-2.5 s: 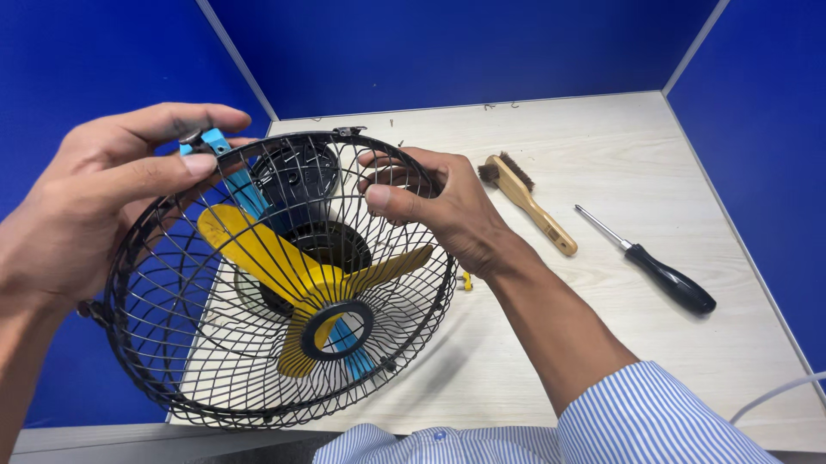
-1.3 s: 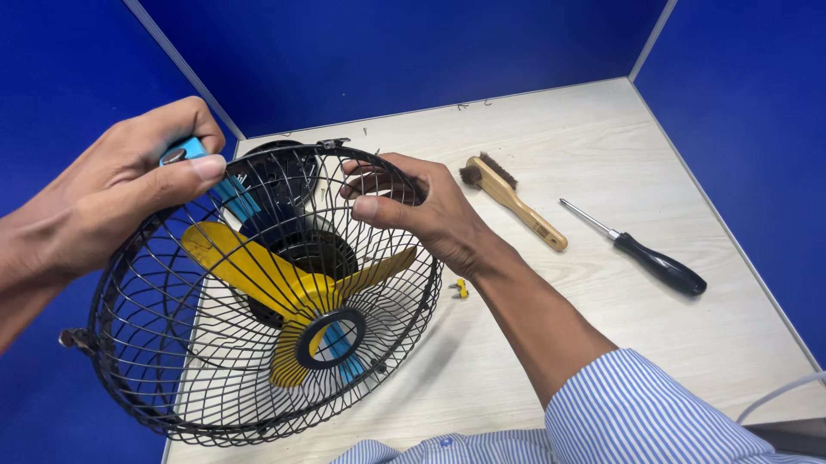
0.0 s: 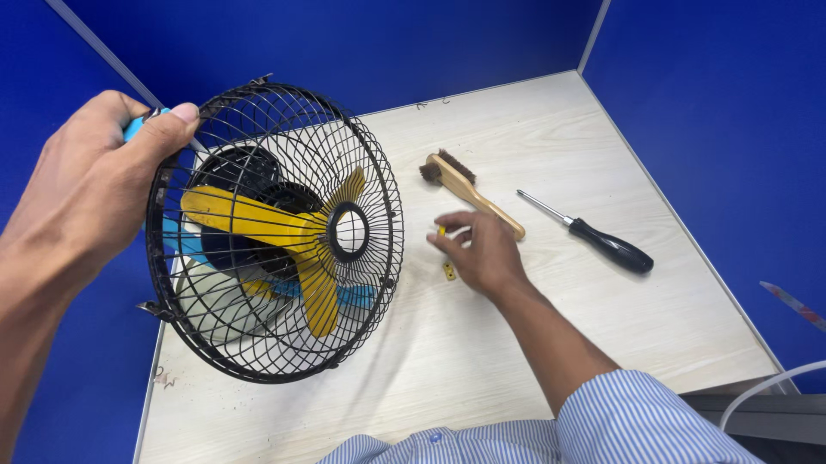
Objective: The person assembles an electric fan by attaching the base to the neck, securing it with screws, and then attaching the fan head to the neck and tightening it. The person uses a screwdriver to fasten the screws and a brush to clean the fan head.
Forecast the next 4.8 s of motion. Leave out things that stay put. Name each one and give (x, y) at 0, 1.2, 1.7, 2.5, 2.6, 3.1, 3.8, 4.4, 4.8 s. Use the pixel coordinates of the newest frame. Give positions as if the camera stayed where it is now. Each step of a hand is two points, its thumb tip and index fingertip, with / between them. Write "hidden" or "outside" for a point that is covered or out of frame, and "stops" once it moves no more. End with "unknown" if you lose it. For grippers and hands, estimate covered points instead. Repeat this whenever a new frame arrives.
electric table fan with yellow blades: (271, 238) (276, 261) (275, 266) (279, 274) (281, 270) (284, 262) (271, 240) (289, 243) (286, 243)
small yellow plastic clamp with screws: (441, 232) (217, 118) (192, 132) (184, 133) (176, 143) (198, 148) (162, 140) (189, 148) (185, 152)
black-handled screwdriver: (591, 235) (591, 235) (591, 235) (591, 235) (591, 235) (591, 235) (575, 226) (407, 120) (334, 116)
left hand: (187, 113)/(161, 155) (166, 108)/(142, 176) (159, 123)/(154, 187) (147, 133)/(160, 184) (146, 130)/(149, 185) (165, 141)/(175, 184) (133, 126)/(143, 176) (162, 135)/(173, 168) (158, 140)/(171, 174)
right hand: (429, 241)/(437, 226) (211, 138)/(214, 89) (187, 152)/(189, 113) (175, 153)/(186, 74) (174, 139)/(191, 78) (210, 137)/(209, 109) (565, 258)/(579, 222) (415, 144)/(413, 101) (343, 145)/(335, 107)

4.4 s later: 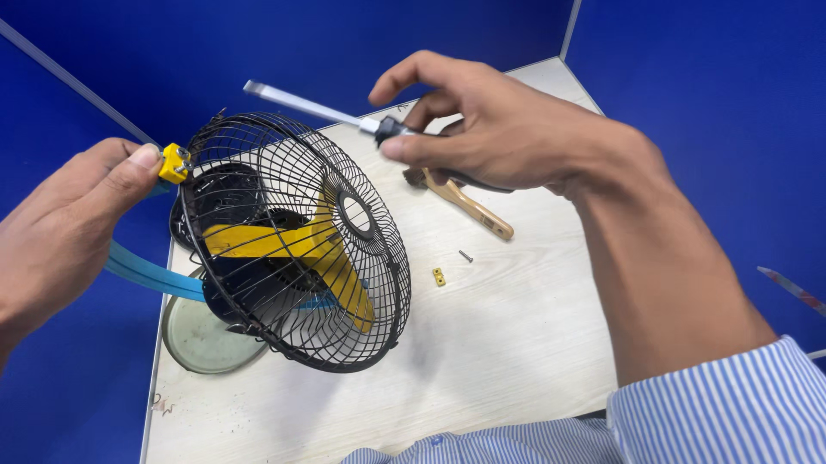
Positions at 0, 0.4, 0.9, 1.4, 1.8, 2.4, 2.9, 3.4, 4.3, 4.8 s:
small yellow plastic clamp with screws: (173, 164) (172, 168) (174, 169) (179, 180) (170, 171) (142, 160) (140, 165) (159, 169) (162, 163) (155, 168)
black-handled screwdriver: (390, 130) (316, 132) (307, 130) (301, 116) (282, 118) (238, 118) (232, 116) (258, 119) (267, 115) (250, 100)
left hand: (144, 152)/(155, 184) (140, 156)/(154, 190) (144, 155)/(153, 194) (149, 166)/(159, 189) (140, 159)/(156, 187) (114, 146)/(134, 196) (109, 152)/(143, 190) (135, 153)/(160, 183) (139, 146)/(173, 183) (138, 146)/(163, 185)
right hand: (397, 151)/(394, 109) (328, 155)/(318, 118) (346, 153)/(333, 118) (343, 139)/(335, 111) (334, 136)/(334, 108) (306, 161)/(322, 75) (313, 173)/(315, 99) (321, 178)/(337, 103) (339, 138)/(346, 122) (328, 127)/(322, 93)

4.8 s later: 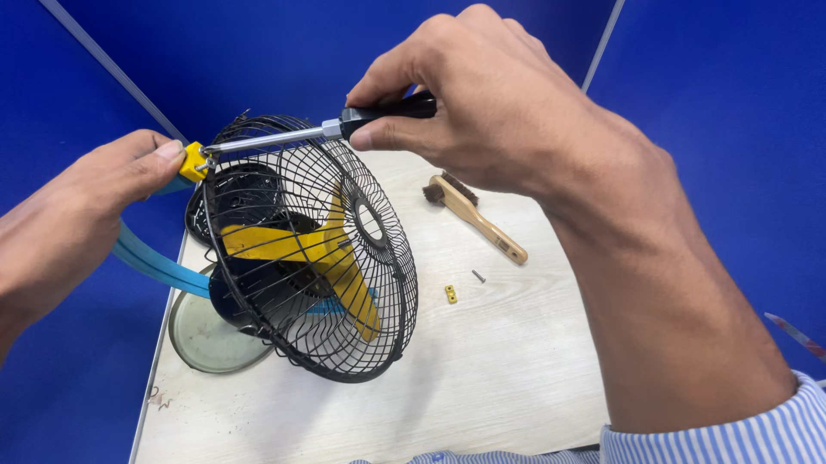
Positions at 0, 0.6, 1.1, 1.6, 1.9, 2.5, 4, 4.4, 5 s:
small yellow plastic clamp with screws: (195, 162) (200, 157) (185, 151) (190, 147) (188, 150) (189, 161) (162, 154) (184, 171) (200, 170)
black-handled screwdriver: (351, 125) (349, 124) (333, 127) (339, 128) (341, 130) (343, 127) (310, 106) (322, 120) (334, 123)
left hand: (184, 141)/(199, 179) (185, 141)/(201, 184) (170, 130)/(171, 183) (167, 129)/(170, 184) (166, 138)/(177, 190) (167, 149)/(199, 192) (143, 141)/(173, 179) (161, 153)/(188, 193) (181, 152)/(199, 163)
right hand: (367, 140)/(363, 107) (357, 155)/(359, 113) (341, 153)/(337, 113) (343, 131)/(349, 118) (343, 161)/(346, 103) (351, 150)/(348, 117) (328, 127)/(325, 79) (341, 129)/(355, 106) (353, 146)/(346, 104)

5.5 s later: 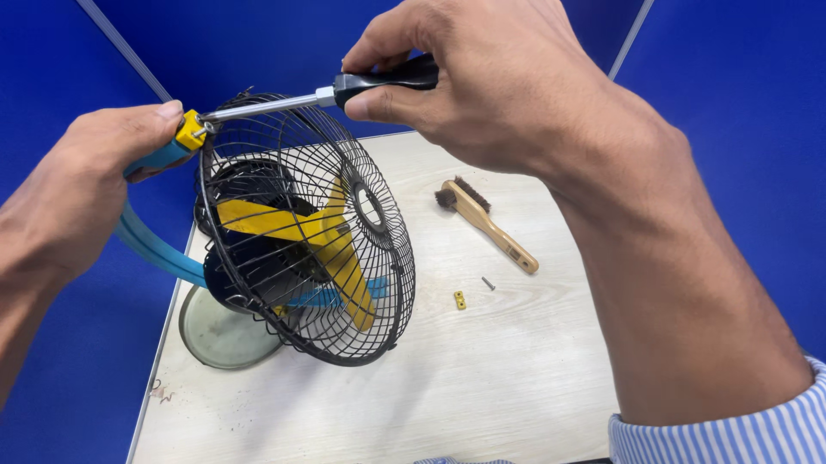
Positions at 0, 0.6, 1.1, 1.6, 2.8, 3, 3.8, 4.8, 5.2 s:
electric table fan with yellow blades: (284, 240) (287, 234) (292, 240) (300, 247) (301, 239) (301, 239) (302, 235) (297, 238) (293, 238)
small yellow plastic clamp with screws: (192, 130) (190, 127) (210, 136) (225, 144) (227, 135) (225, 136) (226, 130) (226, 131) (219, 130)
black-handled screwdriver: (346, 92) (342, 87) (360, 71) (371, 79) (402, 96) (399, 103) (394, 114) (383, 107) (374, 110)
left hand: (170, 106)/(208, 132) (171, 106)/(214, 139) (191, 115)/(214, 168) (209, 123)/(247, 163) (199, 121)/(227, 166) (201, 121)/(225, 164) (198, 115)/(221, 164) (221, 130)/(233, 169) (214, 126)/(232, 165)
right hand: (362, 109)/(367, 73) (360, 110)/(359, 62) (382, 88)/(377, 46) (372, 93)/(383, 57) (400, 126)/(405, 79) (409, 133)/(413, 91) (399, 143)/(404, 96) (390, 134)/(403, 97) (379, 144)/(391, 92)

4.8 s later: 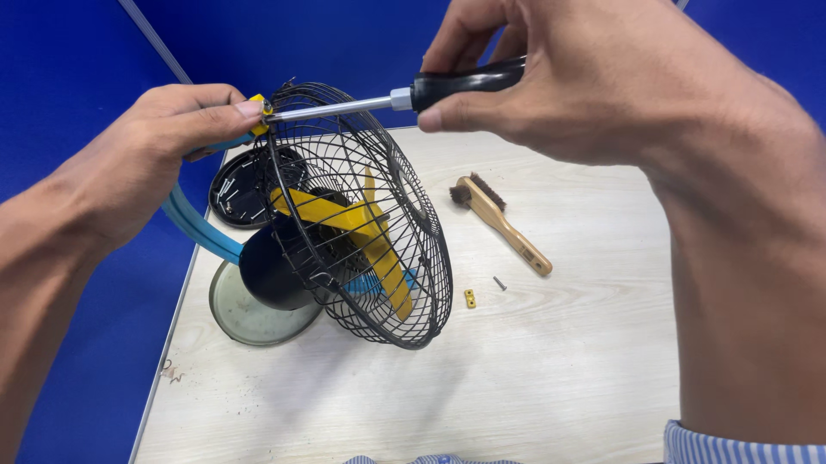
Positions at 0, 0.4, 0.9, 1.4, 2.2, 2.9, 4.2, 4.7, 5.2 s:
electric table fan with yellow blades: (323, 224) (319, 224) (321, 223) (320, 219) (320, 223) (322, 222) (308, 180) (323, 183) (320, 173)
small yellow plastic clamp with screws: (259, 113) (252, 112) (254, 112) (251, 99) (257, 114) (256, 114) (225, 56) (248, 49) (261, 30)
black-handled screwdriver: (423, 94) (412, 98) (417, 90) (412, 99) (445, 81) (445, 79) (570, 208) (508, 306) (496, 323)
left hand: (256, 112)/(263, 152) (250, 107)/(262, 148) (251, 109)/(255, 150) (263, 112)/(262, 151) (248, 99)/(258, 148) (245, 100)/(261, 152) (210, 37)/(224, 76) (234, 49)/(237, 114) (234, 53)/(235, 108)
right hand: (429, 122)/(443, 86) (417, 132)/(431, 80) (412, 109)/(427, 75) (443, 107)/(451, 95) (412, 128)/(428, 73) (417, 122)/(434, 72) (535, 201)/(538, 200) (492, 313)/(496, 298) (481, 329)/(484, 309)

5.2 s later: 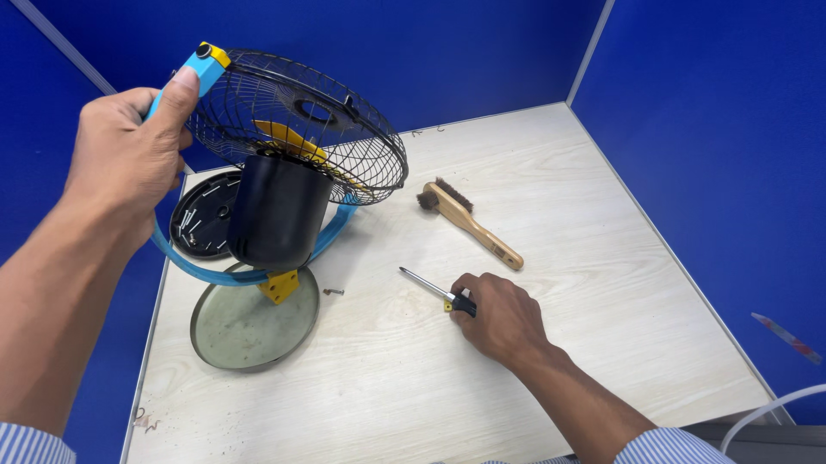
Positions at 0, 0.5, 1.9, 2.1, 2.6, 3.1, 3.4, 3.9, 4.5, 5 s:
electric table fan with yellow blades: (284, 183) (281, 171) (268, 191) (269, 191) (269, 193) (294, 166) (295, 165) (286, 170) (299, 178) (300, 181)
small yellow plastic clamp with screws: (216, 54) (174, 44) (106, 115) (106, 122) (93, 134) (178, 61) (196, 52) (155, 72) (168, 76) (175, 80)
wooden brush: (470, 223) (470, 223) (470, 223) (470, 223) (470, 223) (470, 223) (470, 223) (459, 217) (373, 245) (373, 247)
left hand: (191, 75)/(196, 128) (152, 69)/(150, 151) (86, 157)/(133, 229) (88, 163)/(140, 232) (77, 172)/(130, 244) (163, 110)/(175, 185) (180, 101)/(183, 179) (124, 116)/(154, 200) (127, 120)/(160, 200) (135, 124)/(159, 200)
right hand: (457, 321)/(458, 302) (382, 320)/(376, 302) (341, 326)/(338, 320) (341, 324)/(341, 318) (343, 315)/(342, 311) (350, 317)/(343, 303) (349, 318)/(342, 304) (466, 242)/(477, 207) (370, 270)/(376, 233) (379, 278)/(394, 247)

